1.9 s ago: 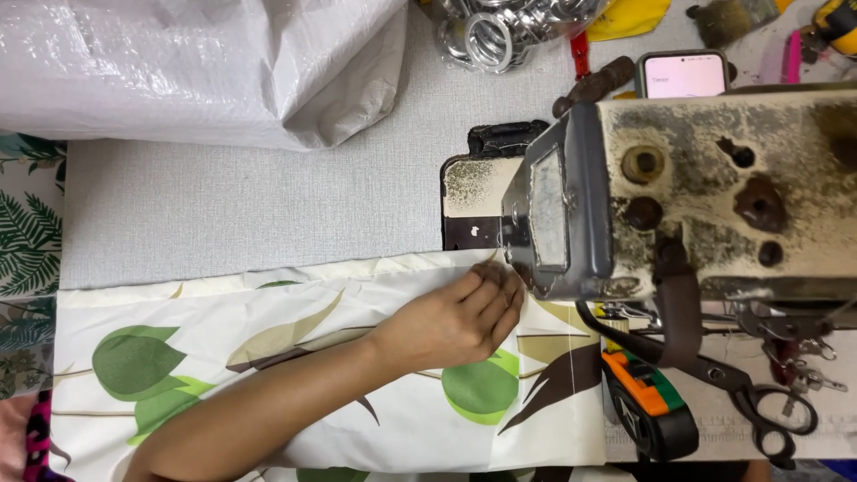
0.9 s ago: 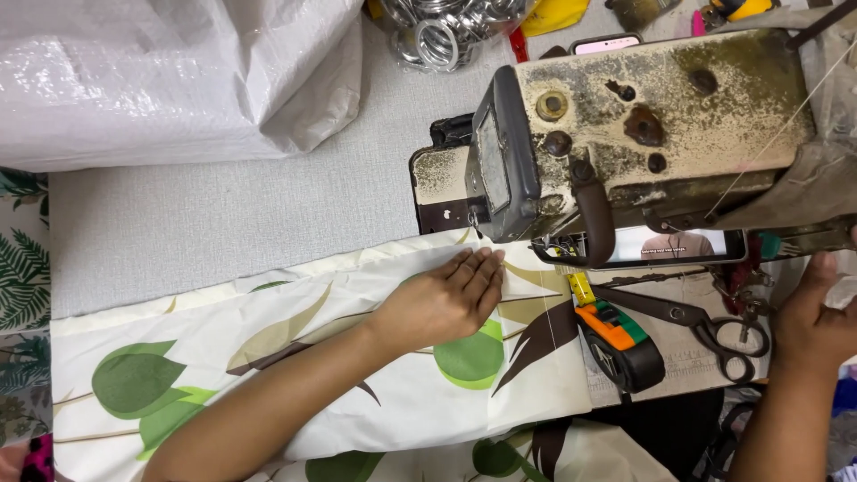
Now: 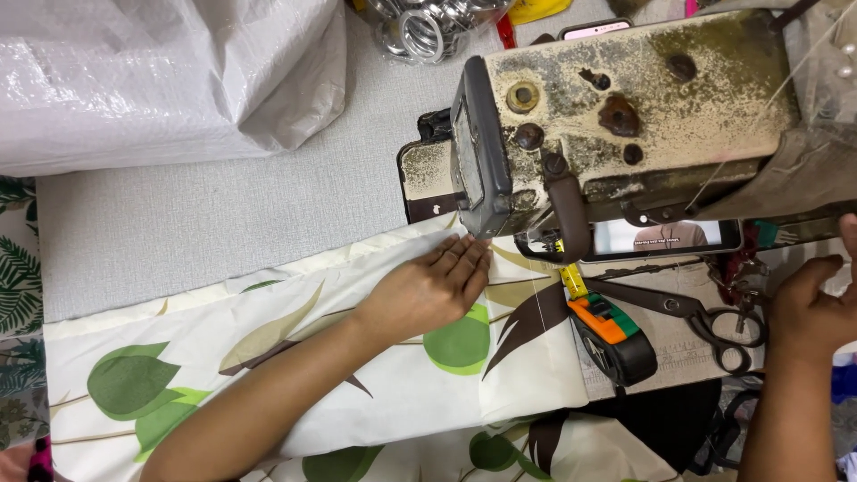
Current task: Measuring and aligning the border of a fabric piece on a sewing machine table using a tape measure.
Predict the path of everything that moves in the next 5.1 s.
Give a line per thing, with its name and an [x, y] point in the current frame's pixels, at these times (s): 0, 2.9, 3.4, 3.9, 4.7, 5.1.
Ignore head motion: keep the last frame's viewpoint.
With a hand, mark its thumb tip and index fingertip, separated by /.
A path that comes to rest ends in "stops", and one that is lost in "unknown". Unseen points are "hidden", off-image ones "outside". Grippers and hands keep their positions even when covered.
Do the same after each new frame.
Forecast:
white leaf-print fabric: [316, 348] [347, 441] [355, 413] [343, 398] [317, 397] [312, 396]
orange, green and black tape measure: [612, 337] [612, 337] [612, 337] [612, 337] [698, 395] [669, 390]
left hand: [466, 271]/[486, 256] [508, 389]/[495, 353] [521, 473]/[507, 433] [535, 480]/[515, 472] outside/[531, 459] outside/[526, 447]

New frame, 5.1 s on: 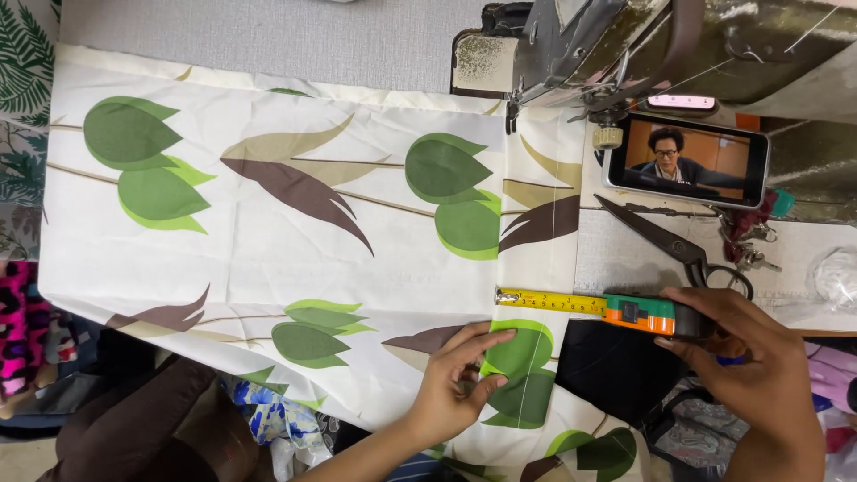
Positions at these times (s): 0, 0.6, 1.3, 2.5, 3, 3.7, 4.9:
white leaf-print fabric: [316, 248] [319, 246] [323, 251] [347, 228] [347, 219] [352, 206] [351, 197]
orange, green and black tape measure: [653, 316] [657, 311] [649, 272] stops
left hand: [504, 377]/[511, 336] [506, 375]/[510, 330] [506, 372]/[512, 336] [224, 204]/[190, 133] [226, 185]/[191, 117] [226, 147]/[191, 78] [227, 104]/[190, 41]
right hand: [673, 341]/[673, 290] [666, 343]/[680, 285] [506, 335]/[532, 300] [496, 320]/[506, 308] [491, 304]/[511, 285] [497, 274]/[514, 250] [500, 229]/[518, 200]

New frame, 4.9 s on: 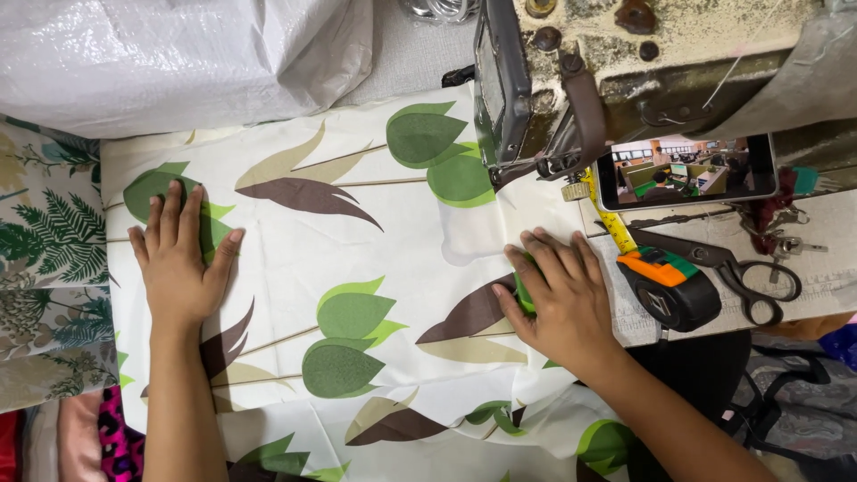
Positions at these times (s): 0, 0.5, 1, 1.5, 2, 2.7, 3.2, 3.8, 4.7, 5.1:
white leaf-print fabric: [355, 288] [351, 278] [352, 278] [346, 282] [355, 282] [368, 296] [389, 324] [387, 320] [369, 315] [355, 308]
orange, green and black tape measure: [668, 288] [668, 288] [668, 288] [668, 288] [668, 288] [668, 288] [668, 288] [668, 288] [671, 297] [703, 355]
left hand: [235, 234]/[197, 190] [229, 202]/[194, 160] [227, 182]/[191, 142] [205, 190]/[170, 158] [223, 281]/[168, 239] [410, 379]/[413, 362] [526, 350]/[537, 350] [576, 413]/[533, 389] [578, 426]/[571, 395] [577, 416]/[568, 400]
right hand: [498, 286]/[510, 254] [488, 269]/[502, 232] [482, 250]/[497, 209] [488, 273]/[500, 220] [547, 396]/[578, 347] outside/[574, 417] outside/[574, 454] outside/[580, 458] [668, 325]/[709, 280] [717, 385]/[723, 316]

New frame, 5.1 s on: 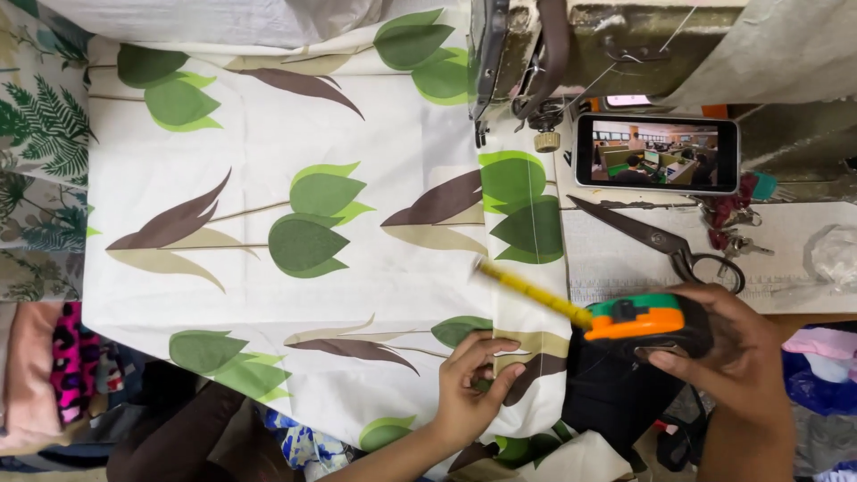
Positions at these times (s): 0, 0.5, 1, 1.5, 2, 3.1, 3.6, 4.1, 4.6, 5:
white leaf-print fabric: [328, 234] [323, 233] [324, 235] [321, 235] [324, 234] [326, 221] stops
orange, green and black tape measure: [647, 325] [649, 298] [652, 298] [653, 294] [633, 257] stops
left hand: [521, 366]/[517, 350] [521, 366]/[525, 347] [522, 365]/[525, 354] [523, 364]/[521, 341] [523, 365]/[522, 340] [178, 241]/[130, 206] [183, 230]/[131, 195] [180, 199]/[131, 166] [181, 181]/[133, 148] [180, 163]/[132, 130]
right hand: [652, 348]/[668, 286] [653, 325]/[649, 274] [654, 323]/[651, 272] [651, 323]/[654, 272] [604, 270]/[686, 240] [484, 325]/[490, 308] [484, 317]/[491, 301] [479, 298]/[488, 278] [476, 282]/[485, 256] [472, 265]/[483, 239]

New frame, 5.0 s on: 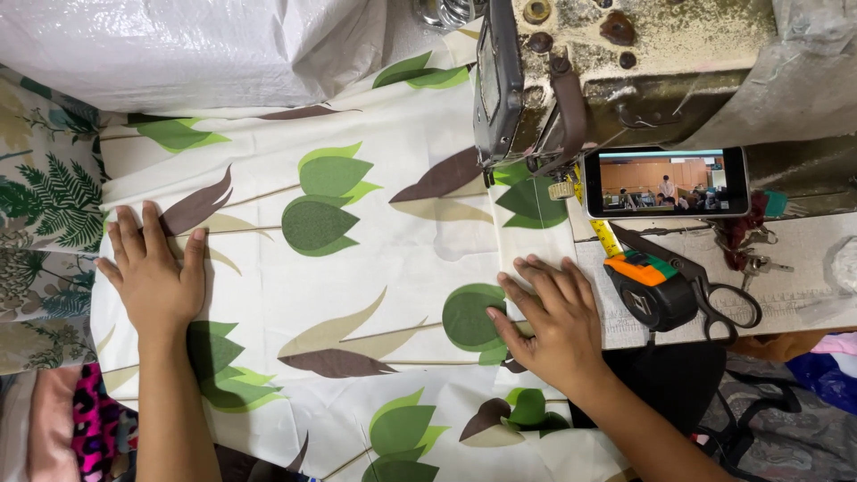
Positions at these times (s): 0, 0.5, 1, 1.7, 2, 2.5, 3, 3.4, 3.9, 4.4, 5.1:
white leaf-print fabric: [341, 274] [341, 270] [342, 274] [339, 270] [345, 282] [341, 278] [350, 281] [359, 290] [374, 289] [364, 289] [356, 284]
left hand: [196, 232]/[147, 203] [196, 216]/[148, 189] [194, 186]/[147, 163] [195, 153]/[147, 137] [183, 194]/[156, 160] [205, 189]/[163, 139] [196, 231]/[168, 212] [492, 334]/[483, 320] [518, 402]/[505, 377] [525, 418]/[527, 367] [193, 253]/[142, 226]
right hand: [491, 309]/[500, 283] [488, 287]/[496, 258] [482, 265]/[492, 232] [477, 244]/[488, 205] [486, 302]/[496, 250] [497, 392]/[513, 362] outside/[536, 421] outside/[546, 463] outside outside outside/[536, 451]

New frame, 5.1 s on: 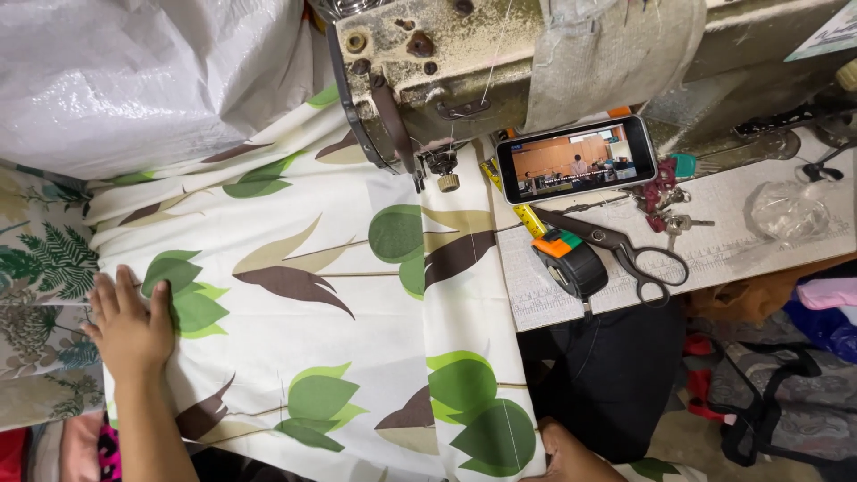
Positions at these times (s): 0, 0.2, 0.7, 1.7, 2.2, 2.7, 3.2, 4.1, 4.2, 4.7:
left hand: [163, 285]/[121, 269] [268, 290]/[268, 271] [454, 397]/[461, 401] [440, 373]/[431, 390] [455, 271]/[438, 287] [460, 349]/[453, 332] [477, 379]/[461, 359] [159, 299]/[112, 280] [159, 311]/[111, 296] [455, 396]/[429, 361]
right hand: outside/[516, 435] outside/[513, 436] [507, 481]/[494, 448] [514, 475]/[508, 447] outside/[521, 480] outside/[536, 479] [529, 450]/[537, 435] [432, 365]/[437, 330] [440, 363]/[441, 333] [469, 367]/[450, 349]

